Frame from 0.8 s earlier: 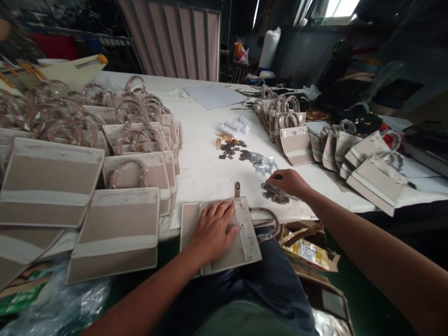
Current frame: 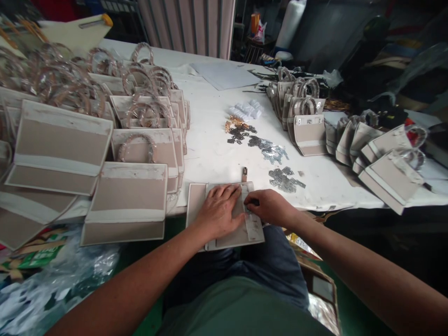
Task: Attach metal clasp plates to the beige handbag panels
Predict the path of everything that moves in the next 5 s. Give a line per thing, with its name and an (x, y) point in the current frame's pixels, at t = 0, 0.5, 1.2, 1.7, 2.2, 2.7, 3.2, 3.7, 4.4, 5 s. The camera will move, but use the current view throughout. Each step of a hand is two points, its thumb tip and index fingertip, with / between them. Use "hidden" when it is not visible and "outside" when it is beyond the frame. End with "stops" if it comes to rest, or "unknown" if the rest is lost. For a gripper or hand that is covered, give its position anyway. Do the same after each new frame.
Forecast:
narrow silver metal backing plate: hidden hidden hidden hidden hidden hidden hidden hidden (279, 157) (244, 188)
hand tool with wrapped handle: hidden hidden hidden hidden hidden hidden hidden (302, 196) (299, 176) (275, 213)
right hand: (250, 206)/(245, 207) (251, 206)/(248, 207) (252, 205)/(247, 207) (252, 206)/(249, 206) (253, 208)/(254, 212) (251, 208)/(253, 214) (252, 205)/(253, 211) (270, 170)/(269, 173) (282, 158)/(281, 158) (245, 188)/(246, 189)

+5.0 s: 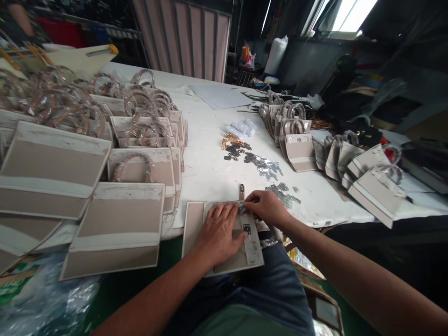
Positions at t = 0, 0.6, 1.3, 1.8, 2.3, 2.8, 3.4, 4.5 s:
hand tool with wrapped handle: (276, 232) (274, 234) (276, 223) (278, 216) (261, 195) (253, 197) (234, 200) (253, 196)
right hand: (244, 206)/(245, 207) (246, 201)/(247, 203) (247, 206)/(247, 208) (261, 188)/(264, 188) (276, 167)/(275, 180) (254, 177)/(252, 186) (221, 185)/(233, 202) (258, 176)/(258, 194)

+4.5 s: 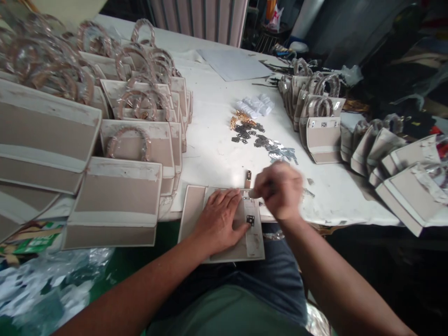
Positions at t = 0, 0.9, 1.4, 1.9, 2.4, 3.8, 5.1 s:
dark square metal clasp plate: (250, 220) (262, 220) (270, 220) (263, 215) (253, 221) (252, 219) (252, 217)
hand tool with wrapped handle: (260, 191) (269, 220) (284, 224) (274, 220) hidden hidden hidden
left hand: (248, 226)/(245, 197) (252, 264)/(251, 221) (237, 256)/(253, 229) (240, 253)/(252, 229) (243, 253)/(252, 230) (243, 255)/(252, 227) (243, 254)/(251, 225)
right hand: (271, 168)/(267, 189) (256, 221)/(256, 223) (272, 220)/(272, 223) (262, 217)/(260, 216) (256, 218)/(255, 220) (257, 225)/(254, 222) (257, 218)/(255, 221)

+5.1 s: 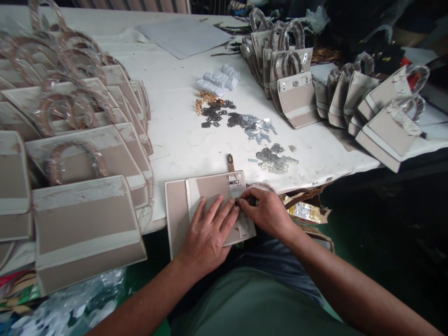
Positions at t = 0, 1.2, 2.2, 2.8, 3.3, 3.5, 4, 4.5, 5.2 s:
hand tool with wrapped handle: hidden hidden (274, 201) (261, 188) (232, 194) (230, 199) (212, 203) (229, 208) (304, 227)
left hand: (236, 239)/(238, 210) (236, 240)/(240, 212) (233, 239)/(241, 211) (238, 239)/(240, 211) (236, 238)/(240, 212) (233, 242)/(240, 213) (232, 240)/(241, 211) (234, 241)/(240, 214) (232, 244)/(242, 218)
right hand: (242, 201)/(242, 204) (246, 201)/(242, 201) (276, 170)/(276, 180) (285, 156)/(279, 174) (215, 179)/(229, 200) (212, 169)/(229, 196) (185, 207)/(217, 214) (238, 175)/(242, 203) (329, 198)/(315, 223)

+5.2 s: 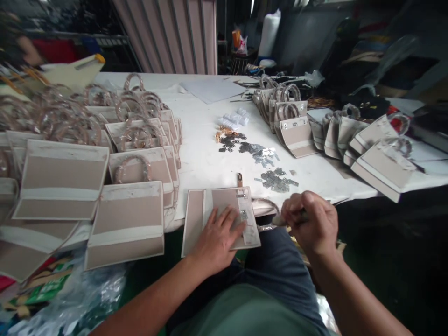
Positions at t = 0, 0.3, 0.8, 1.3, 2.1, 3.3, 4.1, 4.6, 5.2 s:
beige handbag panel with handle: (221, 220) (246, 215) (237, 255) (248, 239) (242, 227) (242, 218) stops
hand tool with wrapped handle: (288, 217) (307, 249) (303, 247) (288, 240) hidden (228, 173) (226, 178) stops
left hand: (238, 247)/(247, 224) (223, 226)/(230, 203) (211, 230)/(213, 213) (223, 205)/(224, 197) (220, 197)/(221, 184) (223, 191)/(221, 192) stops
right hand: (302, 196)/(296, 216) (306, 216)/(302, 232) (290, 198)/(276, 214) (276, 198)/(275, 215) (261, 189)/(260, 195) (216, 145)/(221, 155) (212, 153)/(218, 158) (208, 156)/(213, 160) (208, 156)/(213, 161)

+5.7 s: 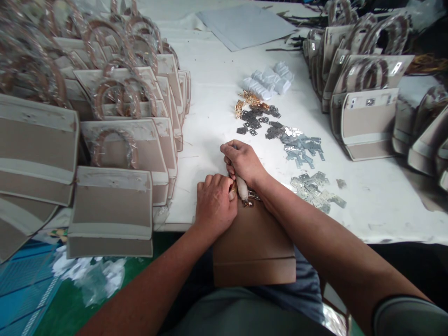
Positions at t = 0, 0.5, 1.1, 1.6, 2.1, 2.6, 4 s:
beige handbag panel with handle: (253, 237) (253, 238) (253, 244) outside hidden outside (294, 255)
dark square metal clasp plate: hidden hidden hidden hidden outside (258, 295) (260, 236)
hand tool with wrapped handle: (242, 184) (242, 184) (333, 243) hidden hidden hidden (301, 252)
right hand: (219, 146)/(226, 153) (219, 147)/(225, 153) (330, 181)/(324, 191) outside/(281, 299) unknown

